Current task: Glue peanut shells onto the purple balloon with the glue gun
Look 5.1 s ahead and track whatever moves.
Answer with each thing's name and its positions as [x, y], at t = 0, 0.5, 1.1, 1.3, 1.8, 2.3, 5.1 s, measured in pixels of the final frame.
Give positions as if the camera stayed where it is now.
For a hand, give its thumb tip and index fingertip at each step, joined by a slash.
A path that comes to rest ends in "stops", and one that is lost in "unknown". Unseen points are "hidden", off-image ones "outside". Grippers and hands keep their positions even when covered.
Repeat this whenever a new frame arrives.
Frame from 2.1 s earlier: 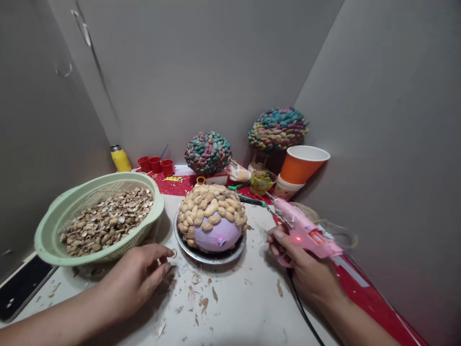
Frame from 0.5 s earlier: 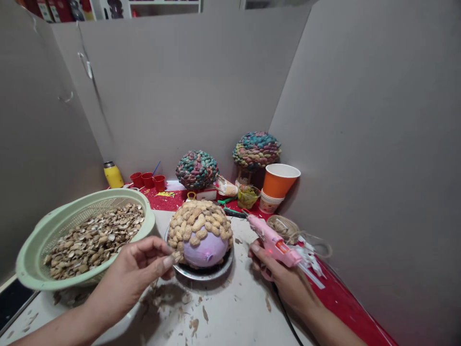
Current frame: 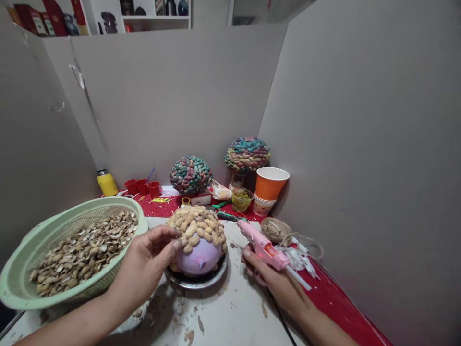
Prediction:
peanut shell piece: [180, 237] [180, 239] [186, 247] [185, 248] [181, 247] [184, 240] hidden
left hand: [185, 243]/[181, 240] [178, 242]/[181, 245] [179, 251]/[186, 247] [177, 255]/[185, 250] [176, 253]/[182, 248] [179, 242]/[181, 243] [100, 247]/[102, 251]

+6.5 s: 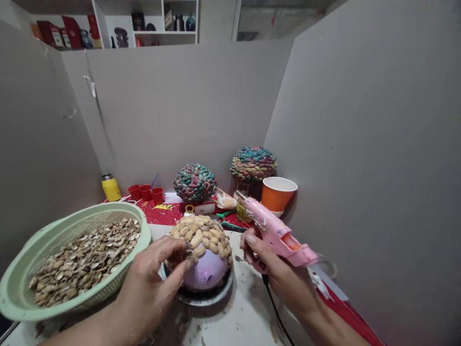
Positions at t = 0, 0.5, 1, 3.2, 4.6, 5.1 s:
pink hot glue gun: [275, 236] [265, 236] [260, 238] [240, 284] hidden [238, 301]
peanut shell half: [189, 256] [191, 252] [190, 253] [210, 300] [214, 306] [214, 304]
left hand: [185, 259]/[189, 256] [188, 255]/[193, 255] [186, 256]/[189, 255] [208, 301]/[207, 298] [212, 302]/[208, 299] [213, 306]/[205, 299]
right hand: [247, 233]/[246, 250] [240, 236]/[245, 256] [237, 238]/[242, 258] [214, 295]/[231, 308] unknown

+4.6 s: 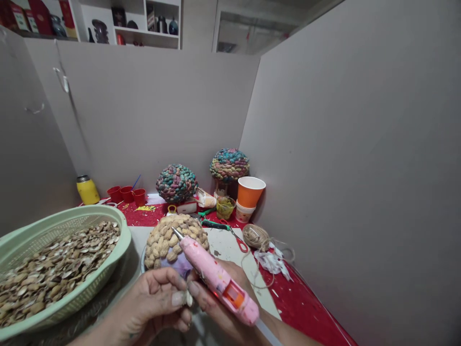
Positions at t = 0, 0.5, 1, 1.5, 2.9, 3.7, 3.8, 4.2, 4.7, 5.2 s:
peanut shell half: [189, 298] [189, 296] [188, 299] [161, 258] [157, 255] [157, 254] [157, 254] [157, 253] [155, 250] [153, 248]
left hand: [186, 295]/[184, 293] [187, 297]/[181, 293] [186, 298]/[176, 296] [159, 263]/[146, 262] [153, 260]/[141, 263] [154, 256]/[142, 253] [155, 256]/[143, 253] [153, 258]/[141, 254] [149, 255]/[138, 253] [147, 252]/[137, 250]

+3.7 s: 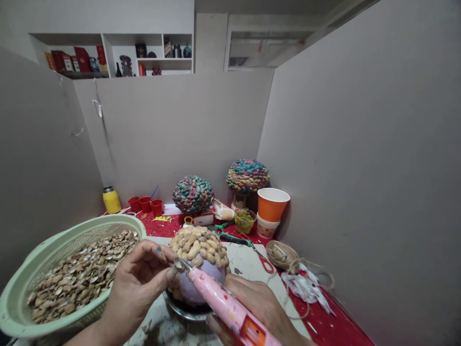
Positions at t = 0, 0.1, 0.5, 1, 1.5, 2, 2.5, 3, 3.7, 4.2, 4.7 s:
pink hot glue gun: [226, 308] [226, 308] [226, 308] [226, 308] [225, 309] [225, 312] [223, 312] [223, 314] [223, 313] [222, 313] [264, 265]
peanut shell half: [178, 264] [179, 265] [178, 264] [176, 261] [174, 258] [175, 259] [175, 260] [176, 262] [178, 265] [176, 261] [167, 254]
left hand: [175, 267]/[165, 262] [176, 267]/[165, 263] [174, 268]/[164, 264] [171, 265]/[161, 262] [169, 262]/[159, 259] [169, 262]/[160, 259] [170, 263]/[160, 259] [172, 265]/[163, 262] [176, 269]/[166, 264] [172, 265]/[162, 261] [163, 259]/[152, 254]
right hand: [212, 307]/[228, 319] [213, 309]/[228, 320] [213, 305]/[228, 318] [212, 306]/[228, 319] [211, 309]/[228, 321] [211, 309]/[228, 323] [209, 312]/[223, 319] [211, 312]/[226, 323] [214, 310]/[230, 324] [205, 316]/[215, 311] [241, 263]/[251, 274]

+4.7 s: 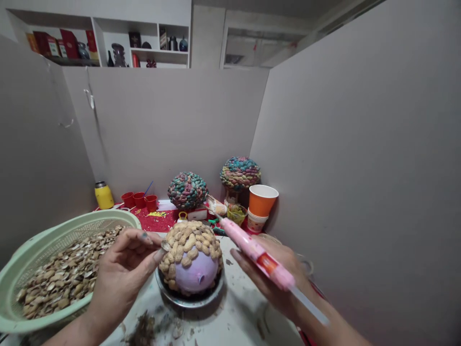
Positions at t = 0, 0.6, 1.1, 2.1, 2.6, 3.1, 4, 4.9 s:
pink hot glue gun: [255, 254] [242, 276] [235, 280] [235, 280] hidden hidden hidden hidden
peanut shell half: [165, 246] [176, 256] [181, 254] [185, 259] [183, 256] [180, 257] [182, 257] [184, 259]
left hand: [161, 251]/[150, 246] [173, 259]/[176, 260] [177, 259]/[181, 262] [182, 258]/[186, 267] [178, 259]/[185, 256] [176, 257]/[176, 260] [180, 257]/[181, 262] [180, 259]/[182, 262]
right hand: [235, 253]/[243, 262] [243, 265]/[245, 260] [192, 228]/[182, 220] [193, 229]/[185, 225] stops

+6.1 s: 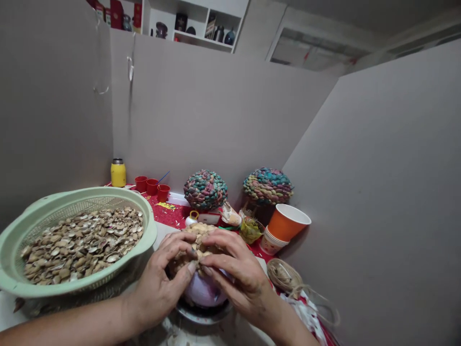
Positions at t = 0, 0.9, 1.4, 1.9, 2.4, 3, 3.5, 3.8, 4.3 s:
left hand: [191, 260]/[197, 259] [194, 256]/[198, 238] [196, 257]/[198, 238] [195, 265]/[197, 238] [198, 268]/[198, 238] [200, 268]/[199, 240] [199, 266]/[199, 240] stops
right hand: [211, 266]/[200, 264] [215, 270]/[201, 267] [213, 270]/[199, 269] [217, 265]/[213, 265] [215, 264]/[211, 259] stops

